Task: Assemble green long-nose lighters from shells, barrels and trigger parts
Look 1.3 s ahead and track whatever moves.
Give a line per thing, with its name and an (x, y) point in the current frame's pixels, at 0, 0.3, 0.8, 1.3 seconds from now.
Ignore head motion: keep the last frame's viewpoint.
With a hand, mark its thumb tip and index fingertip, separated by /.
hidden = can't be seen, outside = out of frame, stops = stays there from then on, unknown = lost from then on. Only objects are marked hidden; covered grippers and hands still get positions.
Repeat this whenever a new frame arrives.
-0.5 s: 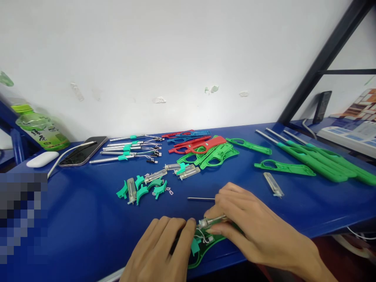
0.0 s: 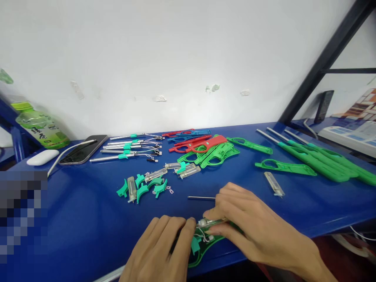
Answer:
right hand: (209, 228)/(209, 225) (209, 228)/(217, 230) (210, 222)/(216, 231) (210, 225)/(211, 229)

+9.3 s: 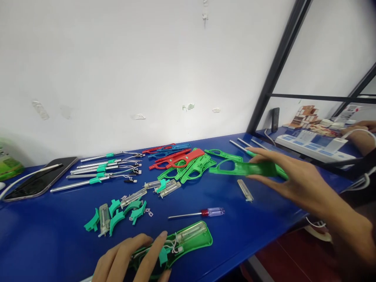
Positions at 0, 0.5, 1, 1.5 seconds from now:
green lighter shell half: (248, 168) (186, 239) (177, 237) (176, 248)
right hand: (252, 173)/(246, 151) (207, 236)/(193, 221) (195, 236)/(178, 219) (186, 255)/(176, 238)

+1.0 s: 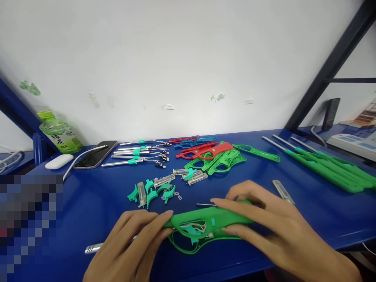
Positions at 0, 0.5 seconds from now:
green lighter shell half: (210, 221) (207, 231)
right hand: (229, 224)/(212, 205) (216, 239)/(206, 222)

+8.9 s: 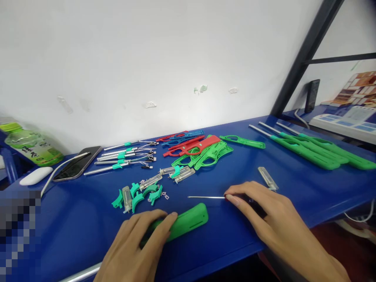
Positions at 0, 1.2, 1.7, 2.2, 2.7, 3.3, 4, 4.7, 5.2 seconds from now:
green lighter body with metal barrel: hidden (152, 230) (152, 230) (152, 230) (158, 233) stops
green lighter shell half: hidden (172, 225) (172, 225) (172, 225) (187, 222) (186, 221) (186, 222) (194, 220) (191, 221)
screwdriver with purple and red handle: (226, 197) (228, 199) (229, 199) (229, 197) (241, 195) (243, 196) (241, 199) stops
right hand: (230, 197)/(225, 197) (233, 198)/(228, 199) (233, 199)/(228, 199) (234, 196)/(230, 197) (246, 190)/(247, 195) (252, 189)/(249, 196) (246, 194)/(246, 197) (248, 194)/(245, 194) (250, 195)/(246, 199)

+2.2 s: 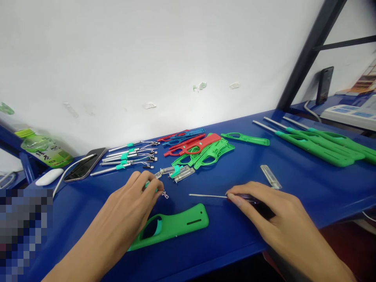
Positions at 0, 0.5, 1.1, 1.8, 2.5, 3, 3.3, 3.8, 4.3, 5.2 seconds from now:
green lighter shell half: (172, 225) (184, 221) (183, 221) (183, 222) (191, 219) (189, 221) (189, 221) (189, 221) (203, 221) (192, 217)
screwdriver with purple and red handle: (227, 197) (238, 196) (241, 197) (238, 199) (237, 198) (238, 198) (237, 199) (238, 204) (240, 210) (202, 197)
left hand: (155, 191)/(159, 193) (180, 213)/(188, 222) (183, 208)/(192, 211) (184, 209)/(192, 210) (185, 206)/(191, 206) (184, 205)/(191, 205) (185, 206)/(192, 205) (182, 208)/(193, 207) (195, 213)/(202, 218) (192, 219)/(199, 205)
right hand: (232, 196)/(228, 197) (243, 190)/(245, 195) (249, 189)/(247, 196) (243, 195)/(244, 197) (245, 194)/(243, 195) (248, 195)/(243, 200) (250, 197)/(241, 204) (253, 203)/(242, 210) (237, 214)/(239, 186) (214, 188)/(185, 180)

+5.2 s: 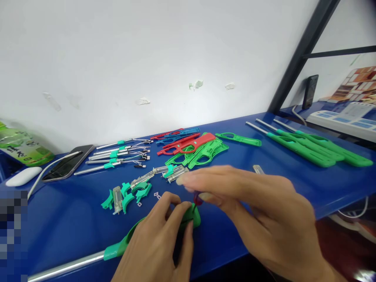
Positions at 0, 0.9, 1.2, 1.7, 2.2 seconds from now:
green lighter body with metal barrel: (136, 232) (130, 243) stops
green lighter shell half: (186, 218) (172, 226) stops
screwdriver with purple and red handle: (199, 198) (183, 196) (186, 202) (184, 205) (188, 206)
left hand: (186, 220)/(193, 206) (179, 235)/(189, 205) (180, 234)/(190, 206) (179, 235)/(188, 205) (177, 236)/(189, 206)
right hand: (211, 189)/(181, 180) (184, 191)/(163, 172) (184, 196)/(164, 178) (192, 195)/(162, 173) (182, 203)/(163, 184)

